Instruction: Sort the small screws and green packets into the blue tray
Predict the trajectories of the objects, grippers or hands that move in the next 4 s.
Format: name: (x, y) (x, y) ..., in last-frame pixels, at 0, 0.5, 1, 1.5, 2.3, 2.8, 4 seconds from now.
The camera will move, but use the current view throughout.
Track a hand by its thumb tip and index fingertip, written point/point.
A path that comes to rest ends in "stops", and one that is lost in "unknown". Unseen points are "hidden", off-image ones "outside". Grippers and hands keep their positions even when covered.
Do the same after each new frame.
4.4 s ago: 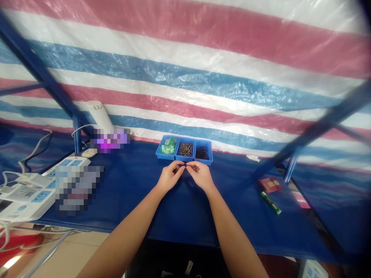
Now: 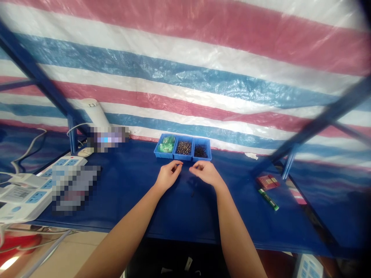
right hand: (191, 169)/(193, 171) (191, 195)/(192, 188) (192, 176)/(193, 175) (187, 167)/(189, 166) (188, 165)/(187, 163) stops

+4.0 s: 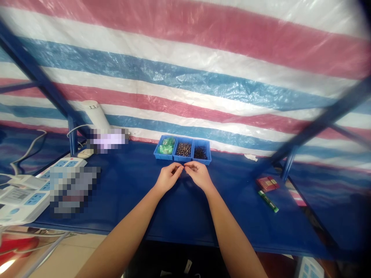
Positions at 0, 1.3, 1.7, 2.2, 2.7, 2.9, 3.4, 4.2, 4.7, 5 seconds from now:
left hand: (182, 168)/(183, 169) (183, 170)/(184, 166) (182, 169)/(183, 168) (182, 170)/(174, 174) (181, 168)/(173, 179) (180, 168)/(173, 178) (171, 172)/(176, 177) (189, 176)/(188, 157) (184, 169)/(187, 155) (181, 166)/(181, 151)
right hand: (186, 168)/(184, 166) (186, 164)/(185, 165) (198, 158)/(199, 155) (191, 164)/(200, 172) (194, 171)/(186, 173) (198, 173)/(193, 177) (198, 169)/(191, 171) (193, 168)/(190, 158) (178, 175)/(190, 153) (195, 166)/(195, 154)

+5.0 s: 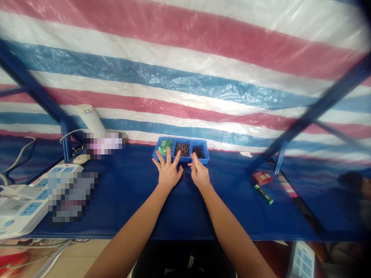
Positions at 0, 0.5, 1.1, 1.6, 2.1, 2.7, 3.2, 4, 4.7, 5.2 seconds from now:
left hand: (180, 167)/(179, 152) (179, 168)/(181, 154) (177, 167)/(182, 155) (176, 167)/(181, 155) (176, 168)/(182, 156) (177, 167)/(182, 156) (183, 174)/(183, 176) (185, 179)/(181, 183) (182, 173)/(178, 179) (183, 173)/(179, 178)
right hand: (194, 166)/(193, 154) (194, 172)/(189, 177) (191, 170)/(186, 172) (189, 170)/(184, 168) (190, 169)/(185, 169) (192, 167)/(191, 156) (186, 174)/(187, 177) (189, 180)/(184, 178) (189, 173)/(193, 180) (189, 172)/(191, 179)

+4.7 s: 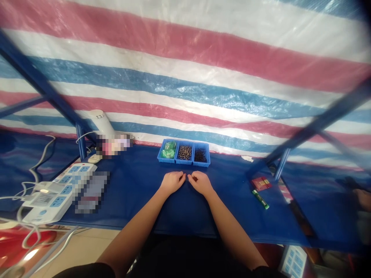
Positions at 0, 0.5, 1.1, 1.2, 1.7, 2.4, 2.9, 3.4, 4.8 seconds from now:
small blue plastic tray: (168, 151) (168, 151) (168, 151) (168, 151) (168, 151) (168, 151) (168, 151) (165, 153) (190, 161)
bunch of green packets: (169, 150) (169, 150) (169, 150) (169, 150) (169, 150) (169, 150) (169, 150) (166, 153) (191, 162)
left hand: (184, 175)/(181, 180) (184, 175)/(181, 179) (184, 175)/(181, 179) (184, 175)/(181, 179) (186, 177)/(186, 174) (187, 176)/(186, 177) (183, 170)/(176, 159) (171, 166)/(169, 161) (182, 177)/(189, 176)
right hand: (190, 176)/(194, 182) (190, 174)/(192, 181) (190, 175)/(188, 171) (189, 176)/(187, 169) (188, 178)/(186, 176) (185, 180)/(185, 177) (188, 177)/(185, 175) (189, 177)/(185, 176) (195, 170)/(199, 158)

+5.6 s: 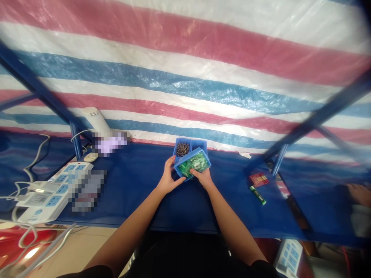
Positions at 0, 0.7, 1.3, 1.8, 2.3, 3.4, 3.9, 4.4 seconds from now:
small blue plastic tray: (192, 164) (187, 165) (186, 166) (184, 169) (184, 172) stops
bunch of green packets: (193, 165) (188, 165) (188, 169) hidden hidden hidden hidden (187, 185)
left hand: (185, 178)/(175, 159) (181, 172)/(175, 159) (181, 174)/(175, 161) (173, 176)/(177, 166) (169, 179)/(179, 170) (172, 181)/(184, 169) (175, 183)/(183, 173) (176, 184)/(180, 174)
right hand: (191, 170)/(193, 161) (190, 174)/(193, 158) (192, 169)/(195, 160) (193, 173)/(194, 164) (194, 174)/(195, 161) (199, 177)/(192, 163) (196, 186)/(192, 164) (188, 183)/(195, 160)

